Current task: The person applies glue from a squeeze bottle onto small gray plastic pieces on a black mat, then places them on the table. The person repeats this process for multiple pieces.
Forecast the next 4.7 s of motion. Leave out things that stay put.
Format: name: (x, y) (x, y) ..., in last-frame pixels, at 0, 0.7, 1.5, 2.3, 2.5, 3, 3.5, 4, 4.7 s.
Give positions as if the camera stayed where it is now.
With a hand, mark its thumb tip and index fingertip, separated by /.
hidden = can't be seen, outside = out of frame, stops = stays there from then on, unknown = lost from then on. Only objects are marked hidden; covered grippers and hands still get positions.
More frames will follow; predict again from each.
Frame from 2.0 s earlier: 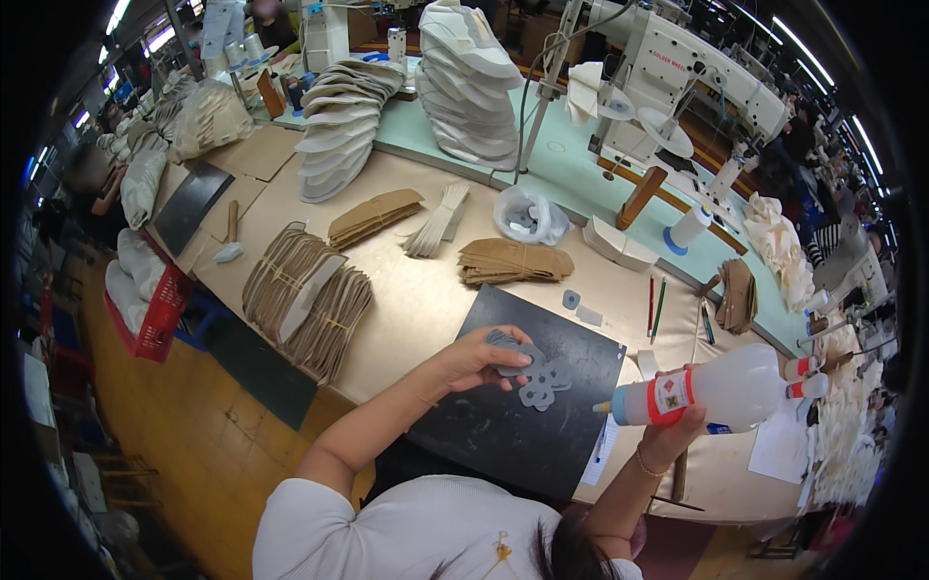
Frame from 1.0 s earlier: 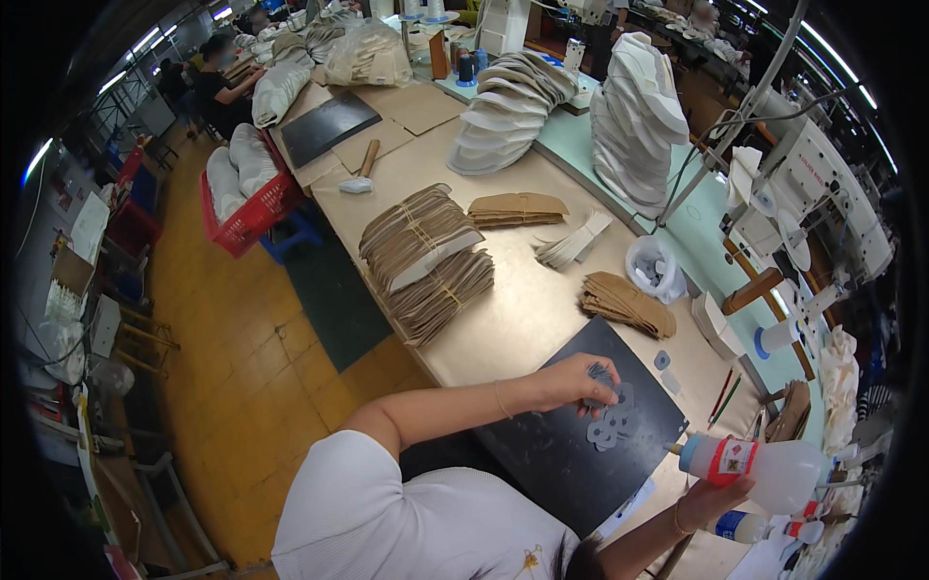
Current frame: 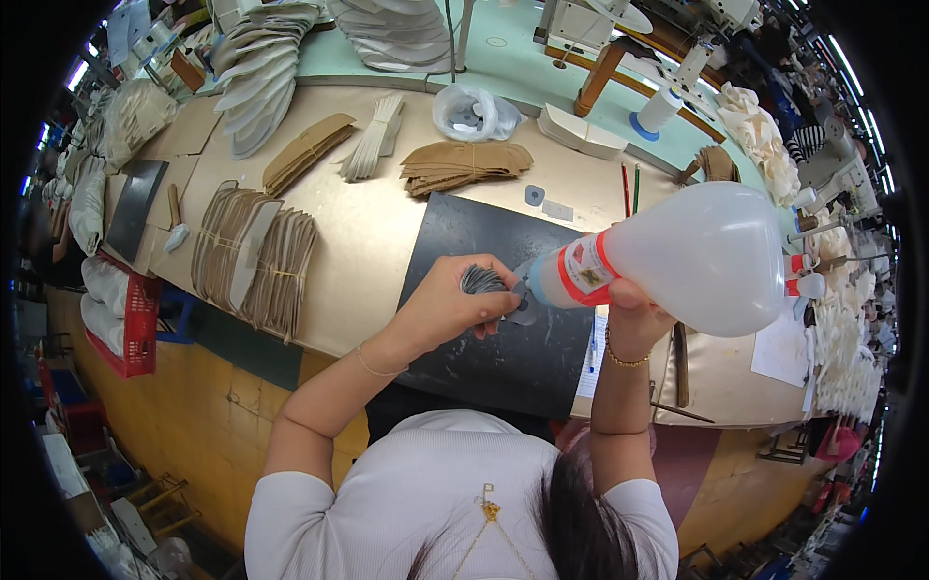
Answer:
translucent glue squeeze bottle with red label: (668, 261) (686, 316) (702, 294) (714, 306) (708, 296) (710, 286) (688, 267) (701, 286) (719, 297)
stack of small gray plastic pieces: (485, 281) (487, 274) (504, 261) (477, 186) (455, 215) (479, 257) (482, 263) (489, 267) (486, 274)
small gray plastic piece with hole: hidden (523, 291) (536, 270) (522, 199) stops
left hand: (519, 302)/(513, 292) (525, 293)/(513, 285) (534, 274)/(525, 268) (500, 189)/(494, 183) (470, 209)/(474, 202) (496, 261)/(496, 248) (508, 273)/(504, 260) (518, 280)/(513, 266) (516, 289)/(514, 277)
right hand: (607, 298)/(660, 222) (634, 405)/(664, 272) (673, 331)/(676, 265) (715, 324)/(690, 282) (705, 316)/(678, 273) (700, 313)/(691, 249) (645, 297)/(680, 224) (654, 302)/(690, 237) (690, 333)/(705, 237)

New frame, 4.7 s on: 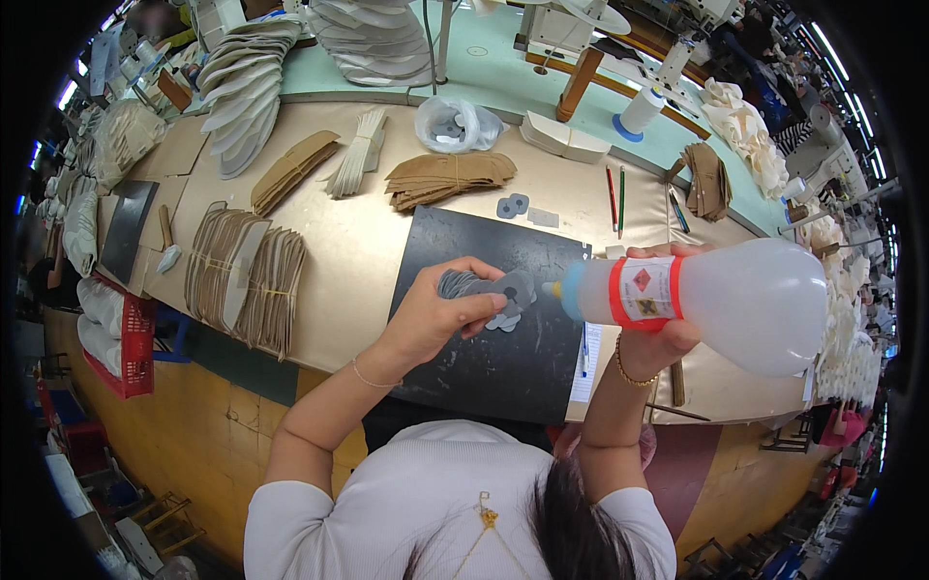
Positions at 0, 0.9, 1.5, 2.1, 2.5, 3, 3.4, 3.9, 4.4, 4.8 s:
translucent glue squeeze bottle with red label: (704, 299) (721, 305) (727, 324) (692, 278) (660, 274) (690, 303) (671, 302) (713, 316) (712, 319) (687, 271)
stack of small gray plastic pieces: (470, 287) (486, 270) (497, 208) (488, 275) (497, 284) (496, 277) (498, 273) (517, 221) (482, 215) (494, 265)
small gray plastic piece with hole: (518, 289) (510, 280) (541, 217) stops
small gray plastic piece with hole: hidden hidden hidden (524, 283) (526, 283) (529, 284) (530, 281) (534, 225) (533, 214) (533, 214)
left hand: (501, 301)/(498, 289) (507, 280)/(501, 275) (514, 214)/(517, 207) (516, 293)/(508, 288) (526, 311)/(517, 303) (520, 289)/(513, 290) (526, 283)/(518, 281) (535, 226)/(527, 224) (499, 213)/(500, 212) (517, 285)/(510, 273)
right hand: (673, 338)/(688, 239) (690, 336)/(715, 256) (700, 355)/(721, 279) (652, 311)/(682, 232) (591, 303)/(650, 232) (650, 334)/(680, 247) (617, 360)/(660, 260) (686, 346)/(706, 277) (686, 347)/(708, 280) (646, 295)/(681, 232)

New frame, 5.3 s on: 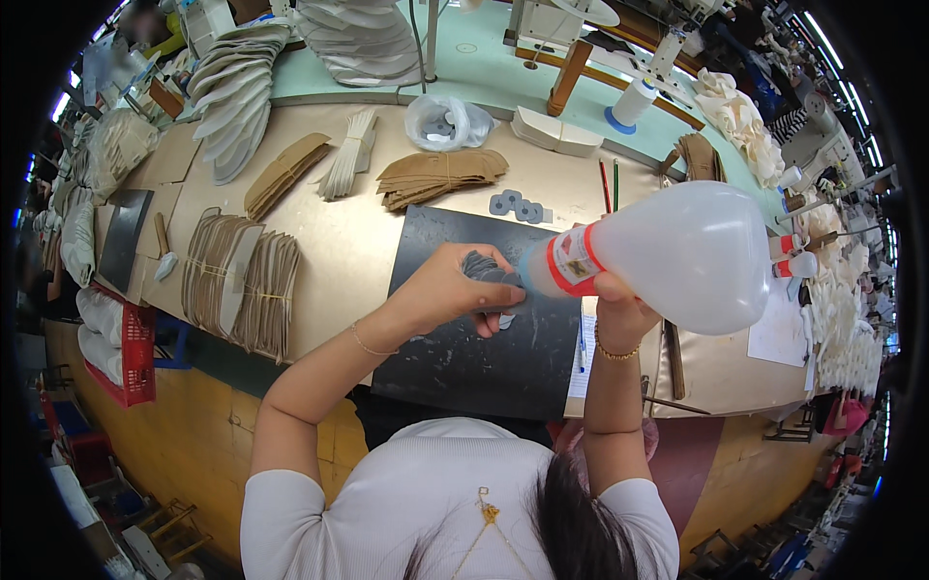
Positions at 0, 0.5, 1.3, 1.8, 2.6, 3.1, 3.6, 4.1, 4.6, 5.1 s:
translucent glue squeeze bottle with red label: (656, 258) (673, 265) (666, 288) (685, 286) (707, 305) (683, 261) (670, 254) (681, 284) (706, 296) (711, 304)
stack of small gray plastic pieces: (486, 270) (488, 270) (491, 264) (502, 262) (517, 212) (496, 261) (497, 271) (499, 256) (500, 241) (466, 190)
small gray plastic piece with hole: (520, 283) (522, 286) (524, 279) (536, 276) (553, 212) stops
small gray plastic piece with hole: hidden hidden hidden hidden hidden (525, 277) (529, 287) (531, 268) (523, 249) (475, 200)
left hand: (519, 295)/(510, 288) (516, 289)/(513, 285) (522, 278)/(511, 273) (530, 273)/(522, 269) (531, 218)/(535, 213) (527, 285)/(519, 278) (531, 298)/(519, 291) (528, 273)/(519, 272) (524, 249)/(514, 249) (480, 201)/(468, 199)
right hand: (595, 290)/(640, 221) (618, 299)/(671, 227) (609, 320)/(672, 238) (654, 311)/(676, 252) (682, 331)/(707, 271) (637, 283)/(695, 224) (614, 278)/(667, 222) (632, 308)/(685, 240) (683, 322)/(697, 257) (693, 326)/(702, 273)

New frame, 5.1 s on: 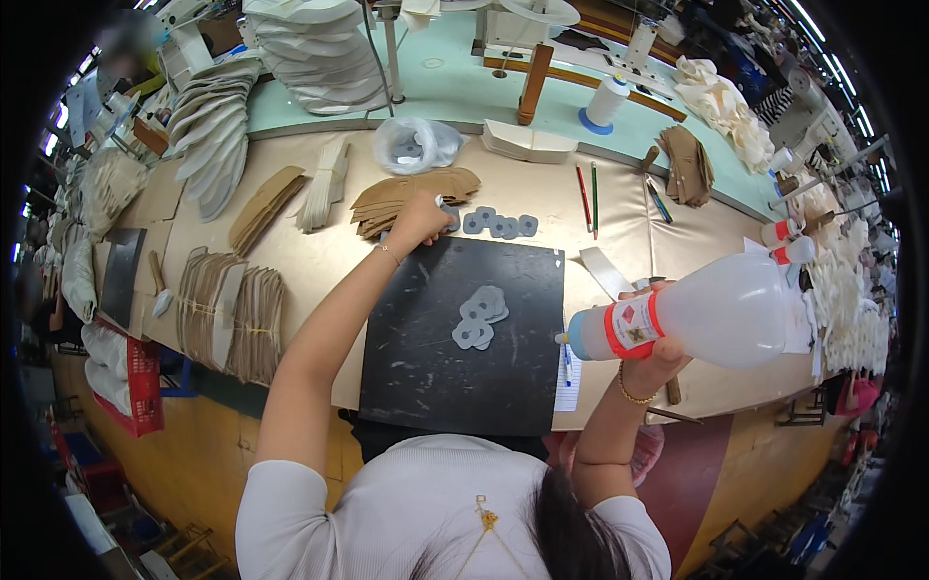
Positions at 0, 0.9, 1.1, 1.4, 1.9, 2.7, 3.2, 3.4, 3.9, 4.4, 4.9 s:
translucent glue squeeze bottle with red label: (688, 316) (629, 278) (623, 280) (653, 290) (628, 287) (682, 305) (670, 286) (655, 273) (644, 290) (669, 297) (626, 279)
stack of small gray plastic pieces: (440, 210) (455, 285) (455, 287) (447, 281) (449, 276) (447, 208) (438, 268) (444, 281) (442, 286) stops
small gray plastic piece with hole: hidden (487, 299) (486, 300) (485, 298) (490, 290) (466, 224) stops
left hand: (455, 219)/(444, 218) (484, 309)/(478, 293) (486, 313)/(481, 296) (481, 298)/(476, 291) (483, 290)/(475, 283) (461, 216)/(458, 213) (460, 273)/(464, 261) (472, 296)/(470, 284) (475, 303)/(471, 290) (476, 311)/(471, 296) (482, 316)/(470, 305)
right hand: (665, 344)/(680, 281) (564, 321)/(617, 231) (561, 318)/(626, 229) (589, 322)/(654, 236) (567, 330)/(625, 245) (657, 336)/(676, 273) (634, 319)/(658, 245) (605, 311)/(656, 234) (583, 321)/(653, 242) (612, 345)/(668, 227) (540, 344)/(601, 229)

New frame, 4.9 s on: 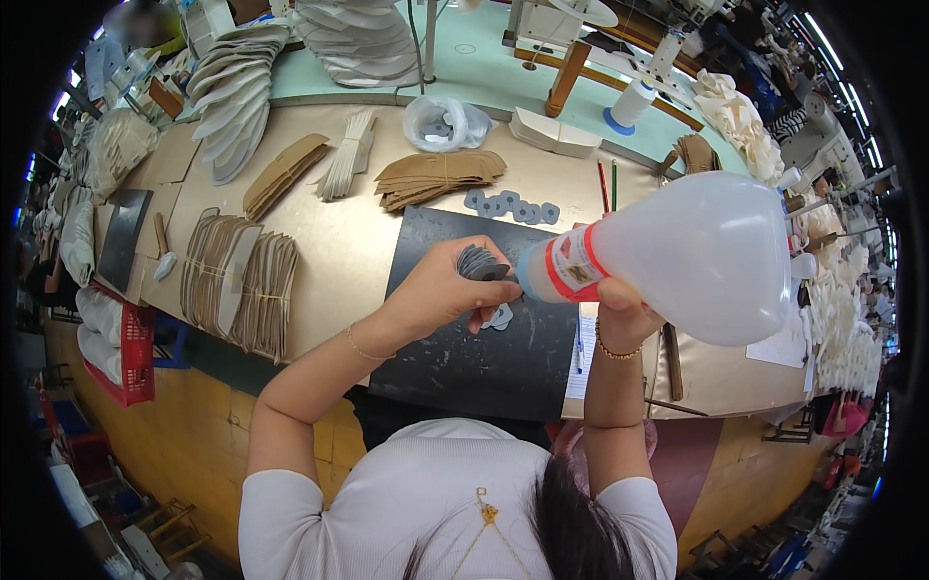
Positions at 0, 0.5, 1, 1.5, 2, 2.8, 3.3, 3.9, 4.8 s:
translucent glue squeeze bottle with red label: (668, 258) (704, 275) (725, 294) (693, 274) (666, 266) (667, 294) (678, 297) (684, 295) (663, 285)
stack of small gray plastic pieces: (480, 265) (481, 251) (489, 188) (465, 235) (484, 265) (477, 256) (440, 209) (369, 174) (310, 297)
bundle of brown cut pieces: (440, 175) (440, 175) (440, 175) (440, 175) (440, 175) (440, 175) (440, 175) (440, 178) (358, 243)
small gray plastic piece with hole: (510, 274) (507, 267) (508, 209) stops
small gray plastic piece with hole: hidden hidden hidden hidden (516, 286) (517, 276) (463, 222) (460, 205) (460, 205)
left hand: (517, 291)/(504, 280) (509, 266)/(503, 259) (506, 199)/(498, 195) (477, 231)/(486, 226) (514, 285)/(507, 274) (509, 272)/(501, 264) (463, 218)/(457, 215) (393, 173)/(377, 185) (325, 275)/(322, 288)
right hand: (590, 312)/(644, 214) (668, 300)/(705, 229) (700, 318)/(734, 260) (670, 301)/(697, 235) (610, 314)/(664, 227) (611, 321)/(666, 244) (650, 334)/(670, 256) (661, 322)/(675, 262) (644, 324)/(652, 251)

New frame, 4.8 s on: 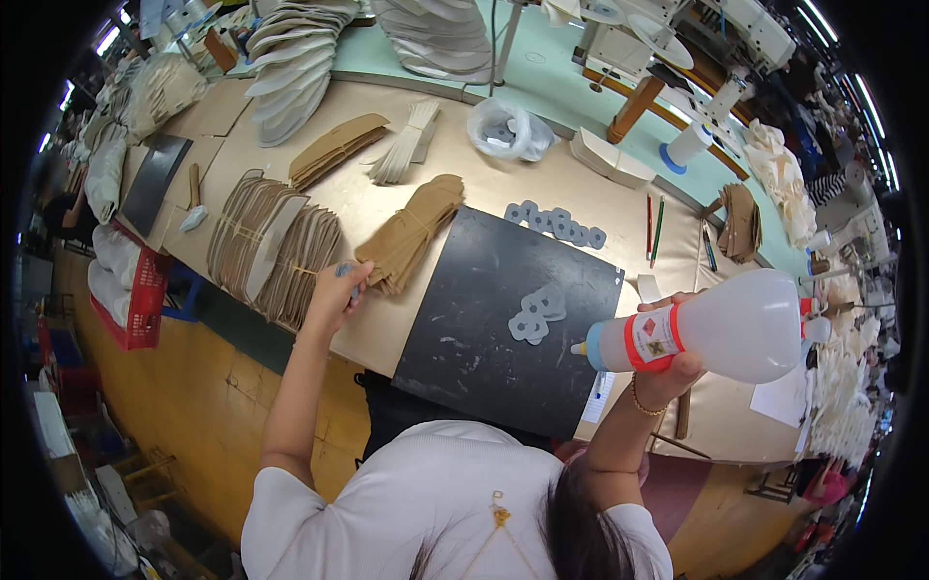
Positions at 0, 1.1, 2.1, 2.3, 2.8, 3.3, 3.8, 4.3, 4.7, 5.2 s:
translucent glue squeeze bottle with red label: (704, 331) (697, 300) (693, 342) (685, 342) (699, 336) (708, 303) (688, 283) (694, 305) (687, 305) (697, 316)
stack of small gray plastic pieces: (347, 278) (517, 298) (519, 290) (519, 289) (496, 188) (501, 238) (523, 275) (519, 265) (519, 262) (497, 190)
bundle of brown cut pieces: (411, 233) (434, 230) stops
small gray plastic piece with hole: hidden (549, 310) (557, 304) (558, 304) (511, 193) (506, 195) (506, 195) (506, 195) (506, 195) hidden
small gray plastic piece with hole: hidden hidden hidden hidden hidden hidden (549, 288) (555, 279) (555, 275) (515, 197)
left hand: (367, 259)/(360, 270) (547, 321)/(538, 315) (544, 301)/(539, 308) (545, 297)/(540, 306) (509, 193)/(501, 197) (518, 239)/(520, 238) (553, 293)/(547, 291) (547, 277)/(541, 271) (549, 273)/(540, 266) (511, 198)/(505, 196)
right hand: (684, 364)/(697, 296) (635, 321)/(680, 261) (632, 393)/(682, 295) (625, 394)/(670, 299) (655, 368)/(702, 292) (665, 325)/(701, 265) (634, 303)/(675, 250) (635, 326)/(705, 259) (636, 327)/(700, 258) (652, 348)/(707, 275)

